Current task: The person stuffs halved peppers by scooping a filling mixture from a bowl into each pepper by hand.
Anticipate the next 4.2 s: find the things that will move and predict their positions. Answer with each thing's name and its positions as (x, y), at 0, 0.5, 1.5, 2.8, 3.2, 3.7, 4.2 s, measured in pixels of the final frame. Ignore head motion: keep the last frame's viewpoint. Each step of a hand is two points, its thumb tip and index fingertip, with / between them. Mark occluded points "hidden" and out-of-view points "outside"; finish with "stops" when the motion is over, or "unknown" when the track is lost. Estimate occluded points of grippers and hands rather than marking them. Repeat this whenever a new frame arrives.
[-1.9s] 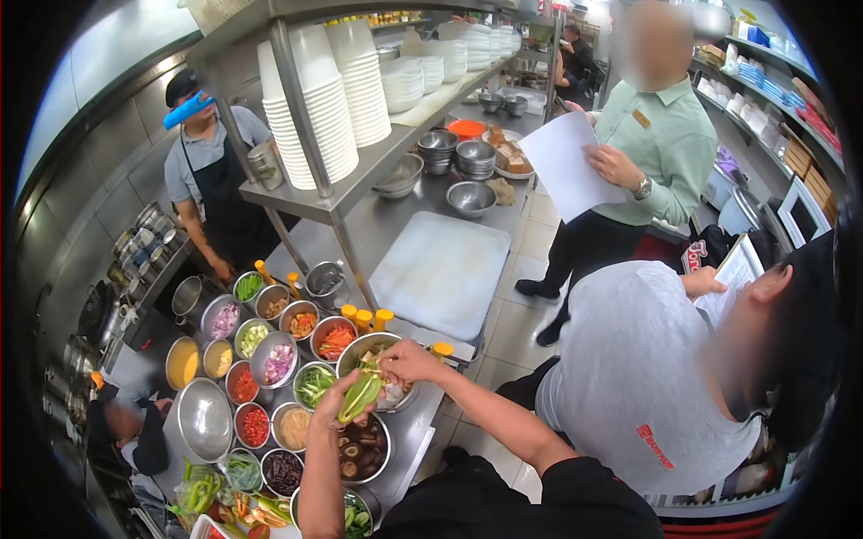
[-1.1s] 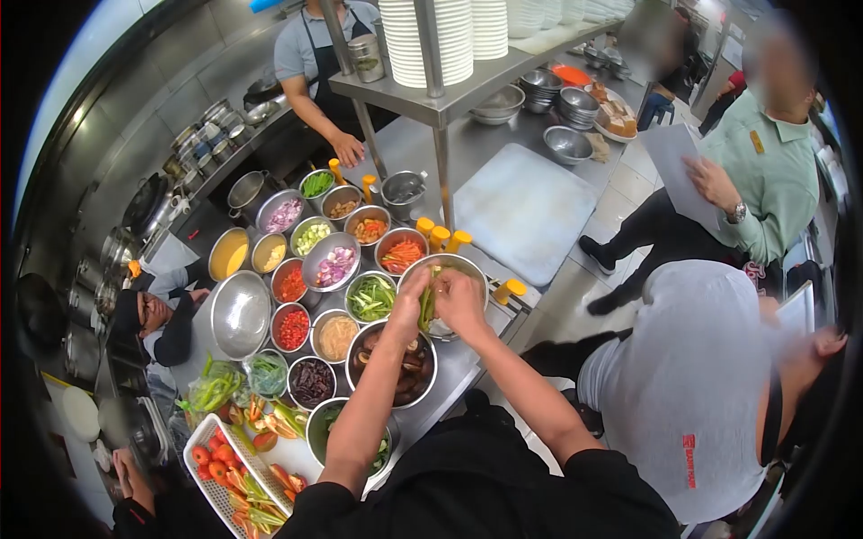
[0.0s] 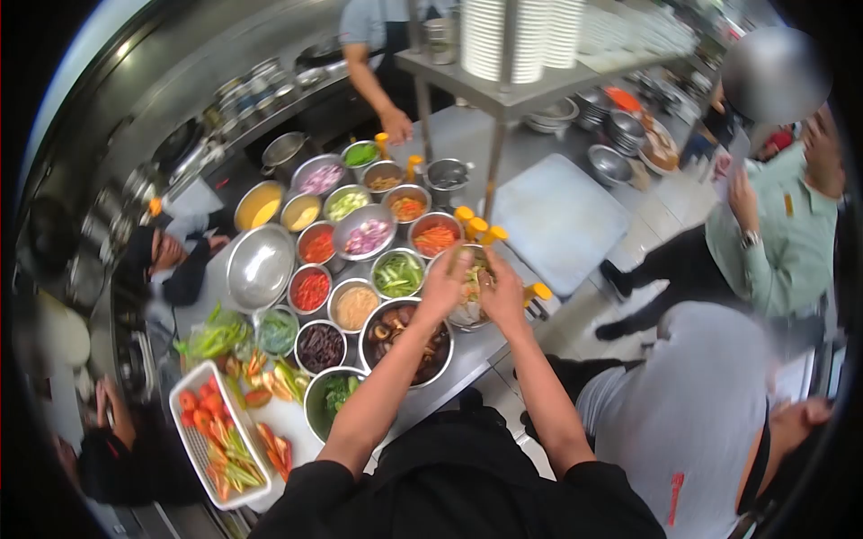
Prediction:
green pepper half: (468, 280) (482, 293) (459, 268) (248, 463) stops
left hand: (469, 251)/(468, 242) (467, 265)/(475, 279) (489, 271)/(473, 242) (219, 407)/(216, 406) (239, 356)/(235, 361) (244, 359)/(236, 356) (248, 361)/(248, 368)
right hand: (487, 272)/(483, 257) (471, 273)/(471, 266) (493, 267)/(485, 264) (490, 282)/(496, 272) (499, 297)/(503, 287) (496, 300)/(497, 293) (495, 302)/(496, 297)

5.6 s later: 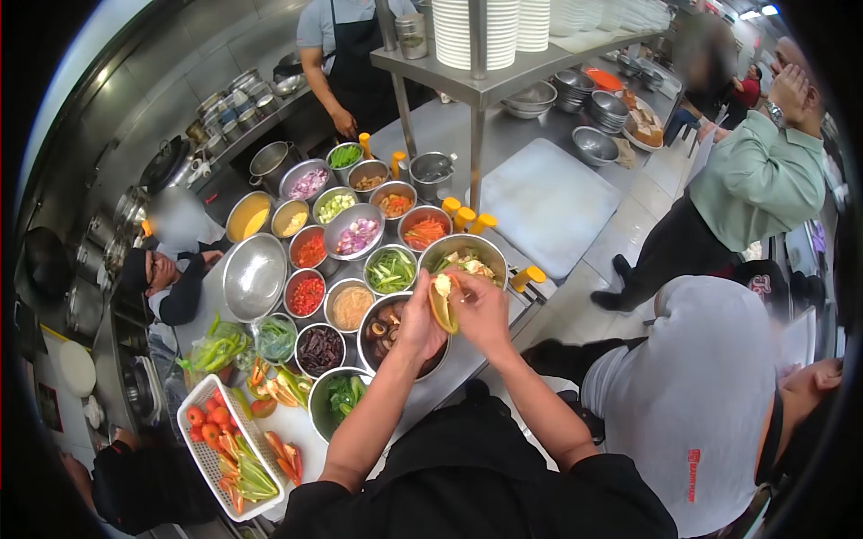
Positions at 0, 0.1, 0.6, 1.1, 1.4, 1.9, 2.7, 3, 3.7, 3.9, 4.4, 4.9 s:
orange-green pepper half: (442, 303) (446, 299) (458, 285) (456, 279) (446, 293) (439, 280) (462, 271) (459, 274) (451, 257) (317, 322) (222, 465) (228, 446)
left hand: (419, 268)/(456, 265) (427, 262)/(466, 261) (449, 253)/(465, 265) (448, 257)/(461, 269) (452, 259)/(465, 279) (434, 248)/(459, 260) (456, 249)/(459, 243) (454, 244)/(464, 245) (441, 262)/(432, 247) (285, 326)/(298, 319) (208, 453)/(209, 462) (260, 390)/(238, 393)
right hand: (452, 286)/(449, 273) (460, 283)/(460, 268) (464, 277)/(466, 261) (456, 271)/(461, 267) (468, 273)/(468, 272) (486, 244)/(477, 243) (460, 265)/(461, 265) (458, 273)/(460, 267) (472, 264)/(473, 255) (485, 269)/(488, 264) (483, 270)/(487, 266) (478, 284)/(483, 283)

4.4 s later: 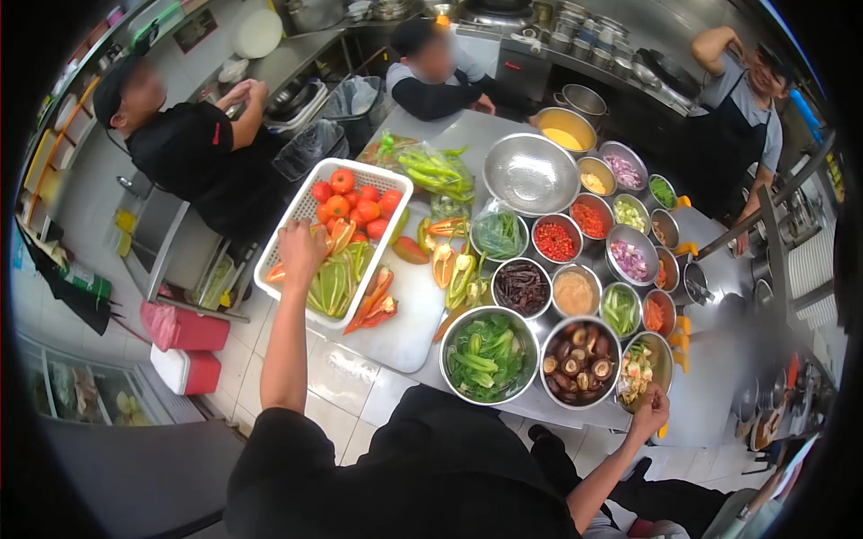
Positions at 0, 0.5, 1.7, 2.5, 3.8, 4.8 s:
orange-green pepper half: (313, 240) (341, 236) hidden hidden hidden hidden
pale green pepper half: hidden (410, 235) (620, 329) (644, 382) (636, 373) (657, 355)
left hand: (322, 223)/(310, 228) (429, 241)/(408, 218) (609, 343)/(613, 329) (663, 362)/(666, 370) (662, 354)/(657, 370) (674, 334)/(675, 351)
right hand: (651, 385)/(652, 385) (644, 392)/(643, 393) (628, 361)/(624, 348) (658, 384)/(678, 377) (656, 368)/(655, 367) (666, 390)/(663, 392)

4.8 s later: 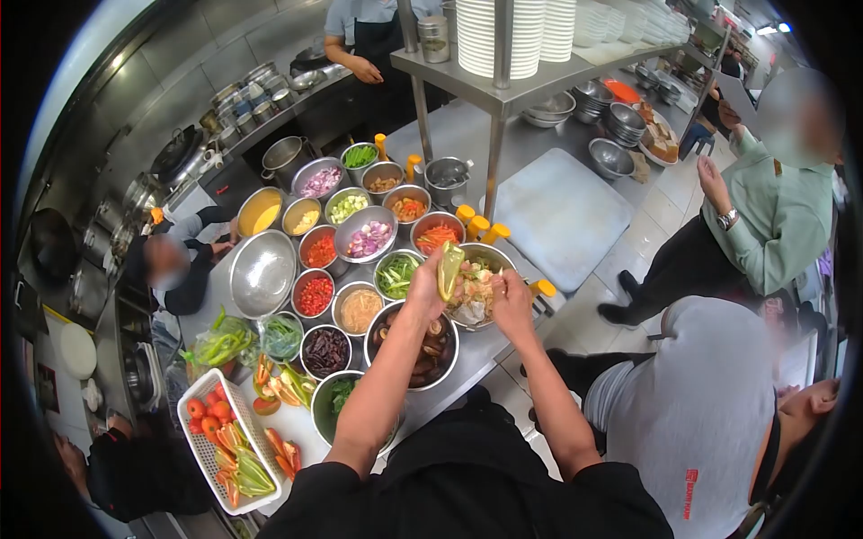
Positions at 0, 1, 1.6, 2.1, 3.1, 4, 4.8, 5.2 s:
pale green pepper half: (449, 271) (474, 285) (298, 364) (219, 488) (228, 481) hidden hidden hidden
green pepper half: hidden hidden (254, 396) (254, 396) (243, 389) (441, 294) (461, 316) (474, 298)
left hand: (439, 244)/(459, 249) (468, 267)/(484, 274) (283, 362)/(291, 356) (207, 468)/(213, 474) (249, 398)/(249, 403) (414, 275)/(443, 266) (455, 276)/(467, 277) (473, 266)/(482, 278)
right hand: (493, 278)/(495, 281) (486, 274)/(484, 265) (490, 264)/(493, 260) (488, 273)/(491, 273) (497, 297)/(499, 292) (453, 303)/(461, 290) (463, 298)/(466, 275) (475, 289)/(479, 274)

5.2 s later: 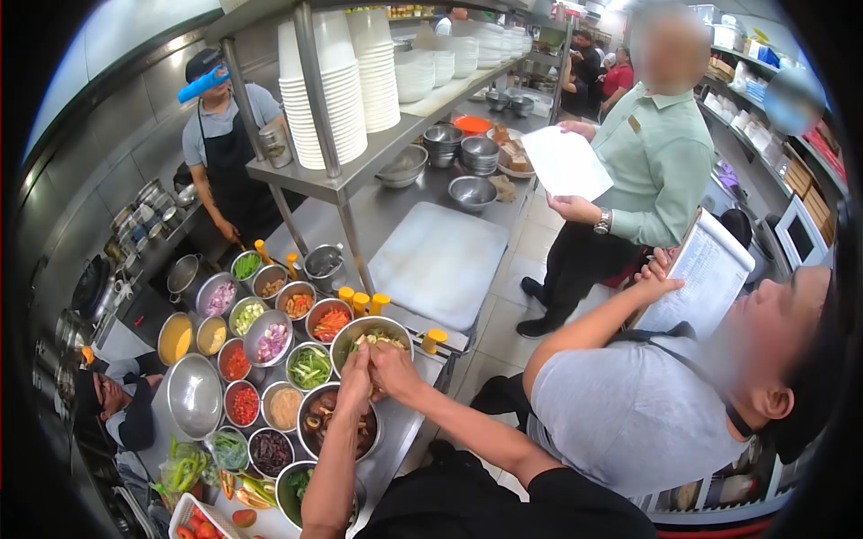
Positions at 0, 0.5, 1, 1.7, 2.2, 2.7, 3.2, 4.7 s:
green pepper half: (372, 367) (355, 379) (345, 367) (355, 336) (378, 347) (260, 434) outside hidden
orange-red pepper half with green inside: (228, 482) (228, 482) (228, 482) (228, 482) (228, 482) (228, 482) (228, 482) (301, 408)
left hand: (360, 340)/(374, 347) (347, 353)/(368, 368) (330, 339)/(355, 345) (359, 328)/(342, 317) (394, 356)/(377, 324) (231, 425)/(255, 420) outside (288, 429)/(287, 423)
right hand: (370, 359)/(369, 345) (371, 361)/(372, 365) (359, 354)/(357, 338) (381, 354)/(382, 353) (394, 332)/(384, 337) (385, 343)/(385, 338) (382, 351)/(384, 346) (299, 422)/(292, 390)

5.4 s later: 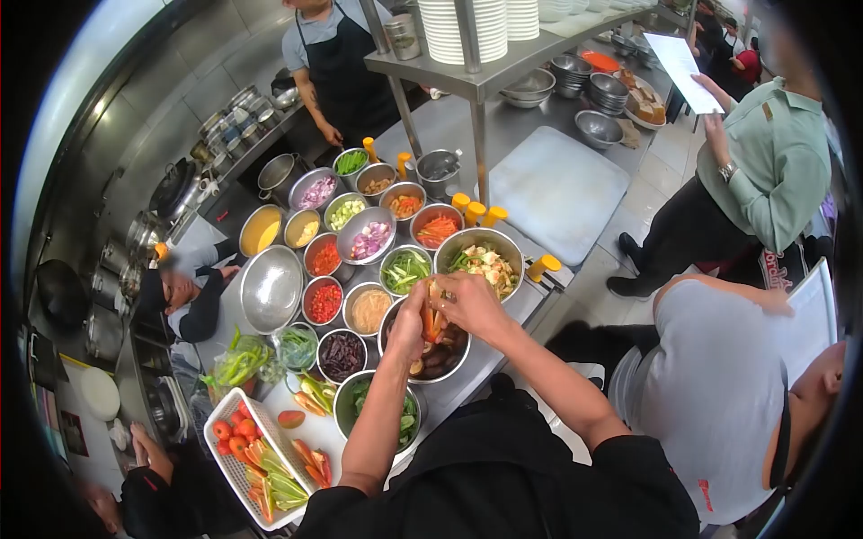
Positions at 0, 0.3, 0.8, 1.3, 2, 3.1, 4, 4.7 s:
orange-red pepper half with green inside: (431, 318) (439, 316) (450, 305) (455, 304) (444, 280) (434, 255) (442, 256) (467, 279)
left hand: (418, 279)/(441, 281) (421, 274)/(438, 269) (439, 268)/(456, 265) (447, 265)/(462, 271) (437, 251)/(459, 257) (417, 226)/(440, 225) (421, 226)/(449, 227) (461, 243)/(475, 262)
right hand: (438, 296)/(438, 281) (439, 289)/(437, 271) (453, 280)/(452, 263) (455, 274)/(458, 268) (487, 248)/(485, 239) (487, 263)/(488, 263) (492, 263)/(493, 259) (474, 266)/(473, 252)

